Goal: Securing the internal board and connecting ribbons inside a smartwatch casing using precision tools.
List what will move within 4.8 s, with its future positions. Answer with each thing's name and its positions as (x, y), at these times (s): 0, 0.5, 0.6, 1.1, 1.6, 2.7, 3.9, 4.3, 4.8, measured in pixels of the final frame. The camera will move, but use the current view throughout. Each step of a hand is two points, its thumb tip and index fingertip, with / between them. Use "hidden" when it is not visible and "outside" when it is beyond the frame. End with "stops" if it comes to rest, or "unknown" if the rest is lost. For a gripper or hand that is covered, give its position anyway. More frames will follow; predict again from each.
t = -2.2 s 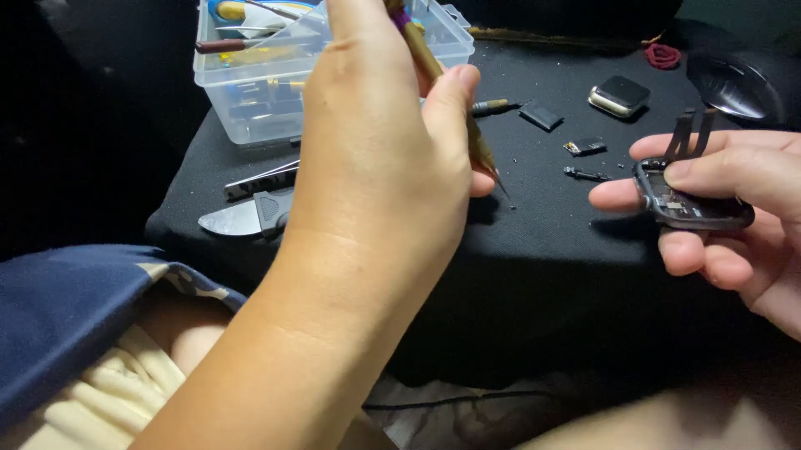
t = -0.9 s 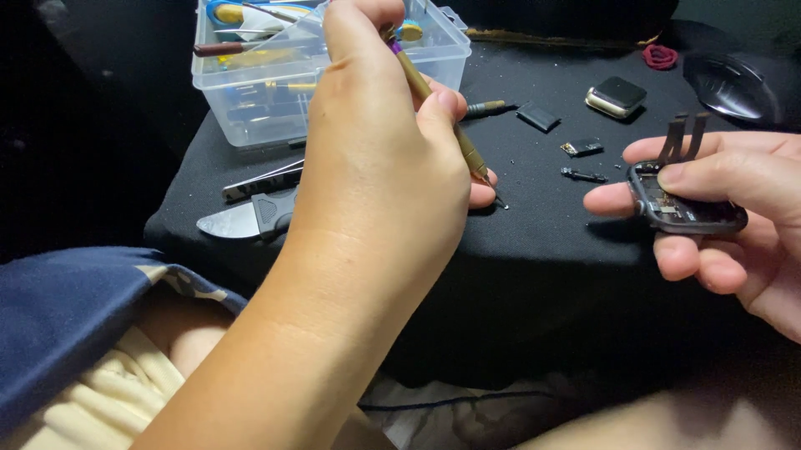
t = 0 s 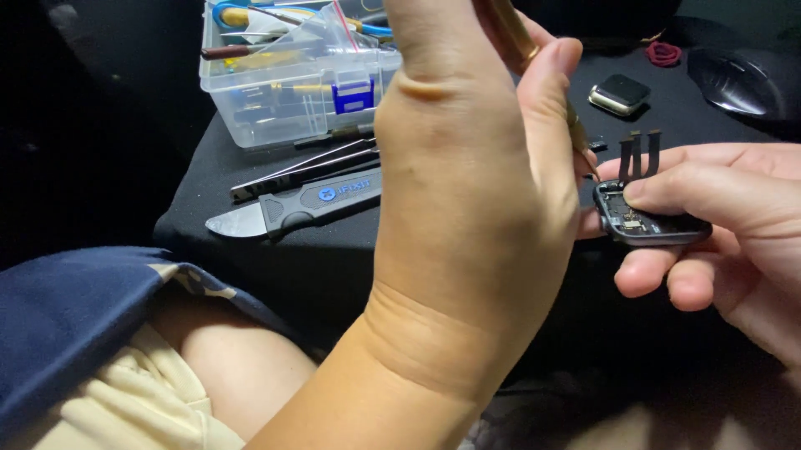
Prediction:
gold precision screwdriver: (541, 69) (558, 86) (560, 86) (565, 87) (576, 65) (641, 63) (608, 62) (609, 66) (609, 72)
open smartwatch casing with ribbon cables: (648, 214) (653, 214) (653, 214) (655, 214) (656, 215) (654, 228) (638, 226) stops
left hand: (529, 67)/(489, 52) (568, 88)/(525, 75) (568, 91)/(524, 78) (591, 87)/(547, 74) (622, 91)/(568, 80) (619, 73)/(558, 58) (648, 59)/(575, 52) (627, 72)/(581, 37) (643, 81)/(630, 20)
right hand: (633, 187)/(597, 181) (636, 181)/(598, 179) (638, 186)/(597, 180) (639, 181)/(602, 181) (641, 178)/(604, 179) (614, 177)/(583, 207) (618, 192)/(578, 199) (615, 195)/(577, 212) (613, 198)/(580, 210)

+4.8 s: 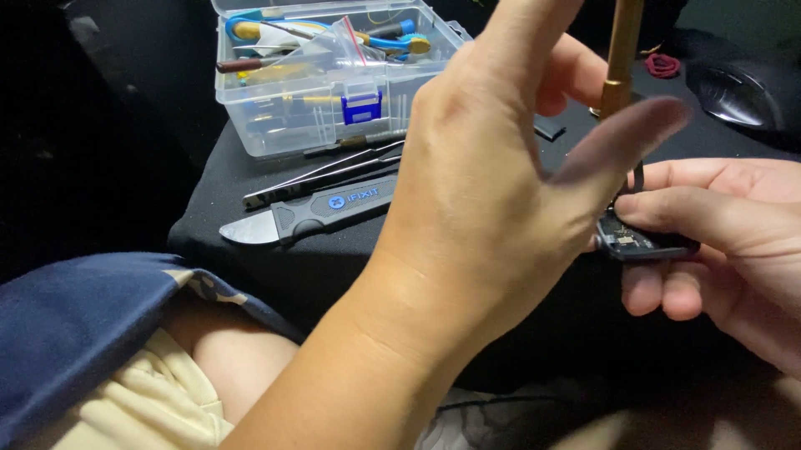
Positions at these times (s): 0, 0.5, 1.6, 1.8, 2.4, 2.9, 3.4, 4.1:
gold precision screwdriver: (616, 90) (611, 90) (580, 113) (577, 132) (571, 182) (566, 141) (551, 179) hidden
open smartwatch casing with ribbon cables: (643, 235) (641, 236) (687, 241) (694, 231) (689, 195) (656, 237) (683, 218) (702, 228)
left hand: (649, 98)/(636, 43) (644, 117)/outside (656, 184)/(672, 203) (645, 167)/(680, 193) (677, 188)/(672, 144) (593, 192)/(615, 210) (630, 183)/(646, 192) (638, 185)/(658, 199)
right hand: (618, 207)/(586, 219) (616, 202)/(581, 210) (645, 209)/(599, 195) (646, 218)/(630, 216) (660, 166)/(611, 213) (623, 226)/(560, 258) (654, 214)/(608, 267) (621, 220)/(640, 277)

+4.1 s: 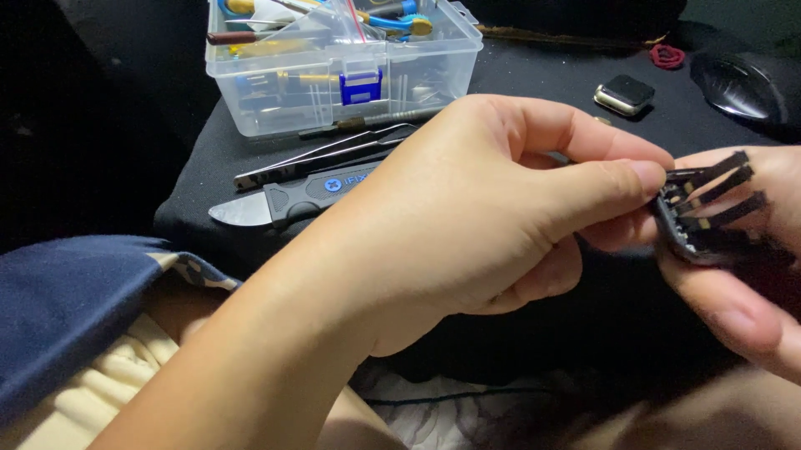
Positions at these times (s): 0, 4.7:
open smartwatch casing with ribbon cables: (713, 217) (735, 213)
left hand: (656, 168)/(674, 185) (501, 144)/(513, 147)
right hand: (625, 211)/(643, 269) (733, 198)/(629, 171)

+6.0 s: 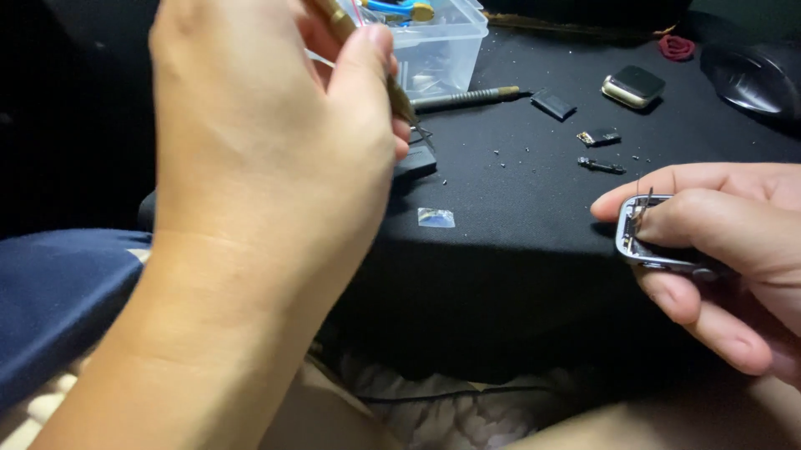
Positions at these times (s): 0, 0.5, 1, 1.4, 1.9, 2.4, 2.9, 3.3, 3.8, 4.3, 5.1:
gold precision screwdriver: (357, 50) (374, 67) (418, 85) (424, 92) (438, 77) (442, 83) (450, 82) (454, 82) (461, 66) (467, 51) (459, 83)
tiny screw: hidden hidden (495, 201) (495, 201) (495, 201) (495, 201) (516, 201) (517, 201) hidden hidden hidden
left hand: (399, 35)/(374, 77) (398, 64)/(360, 68) (432, 87)/(389, 20) (436, 100)/(402, 45) (472, 64)/(414, 11) (468, 71)/outside (472, 71)/outside (475, 70)/outside (497, 18)/(461, 35) (491, 34)/outside (487, 66)/outside
right hand: (617, 223)/(562, 226) (614, 223)/(564, 227) (614, 221)/(566, 228) (615, 223)/(568, 229) (613, 215)/(568, 224) (611, 209)/(569, 219) (613, 209)/(574, 219) (614, 211)/(577, 223) (606, 210)/(571, 224) (615, 211)/(585, 226) (610, 213)/(585, 229)

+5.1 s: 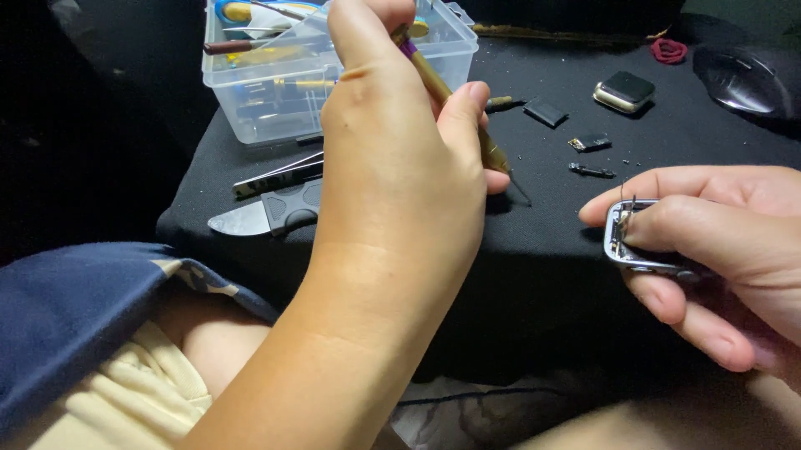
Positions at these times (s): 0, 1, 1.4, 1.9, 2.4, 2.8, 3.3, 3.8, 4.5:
gold precision screwdriver: (451, 103) (438, 126) (434, 131) (437, 129) (553, 70) (608, 70) (646, 67) (687, 64) (658, 77)
open smartwatch casing with ribbon cables: (656, 240) (658, 239) (657, 240) (659, 241) (656, 239) (666, 239) (685, 242) (676, 243) (666, 242)
tiny screw: hidden hidden (519, 205) (520, 205) (628, 182) hidden hidden hidden hidden
left hand: (476, 86)/(420, 21) (425, 120)/(396, 49) (429, 113)/(400, 45) (435, 109)/(403, 40) (501, 89)/(467, 43) (522, 126)/(488, 81) (508, 126)/(470, 78) (528, 90)/(493, 33) (522, 56)/outside
right hand: (603, 219)/(580, 234) (607, 219)/(589, 239) (609, 215)/(592, 238) (612, 216)/(598, 240) (609, 221)/(600, 246) (617, 225)/(608, 251) (610, 198)/(645, 270) (606, 205)/(638, 278) (617, 225)/(621, 264)

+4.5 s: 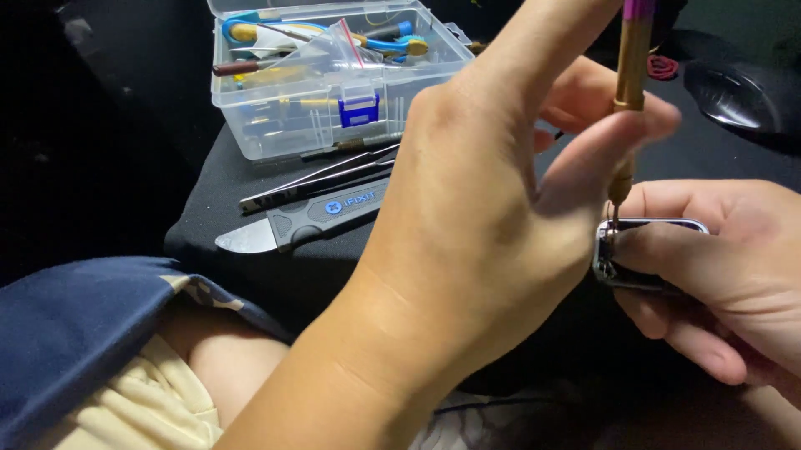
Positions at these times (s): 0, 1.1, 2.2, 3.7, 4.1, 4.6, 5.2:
gold precision screwdriver: (628, 105) (629, 110) (593, 117) (606, 108) (667, 114) hidden hidden
open smartwatch casing with ribbon cables: (651, 255) (652, 260) (653, 256) (650, 254) (661, 256) (671, 265) (670, 273)
left hand: (504, 83)/(467, 19) (510, 69)/outside (512, 111)/(474, 31) (525, 124)/(482, 36) (526, 116)/(482, 25) (524, 127)/(481, 30) (551, 98)/outside
right hand: (604, 238)/(609, 276) (602, 237)/(586, 267) (615, 241)/(578, 257) (614, 244)/(590, 269) (590, 224)/(647, 299) (599, 217)/(618, 281) (605, 243)/(629, 296)

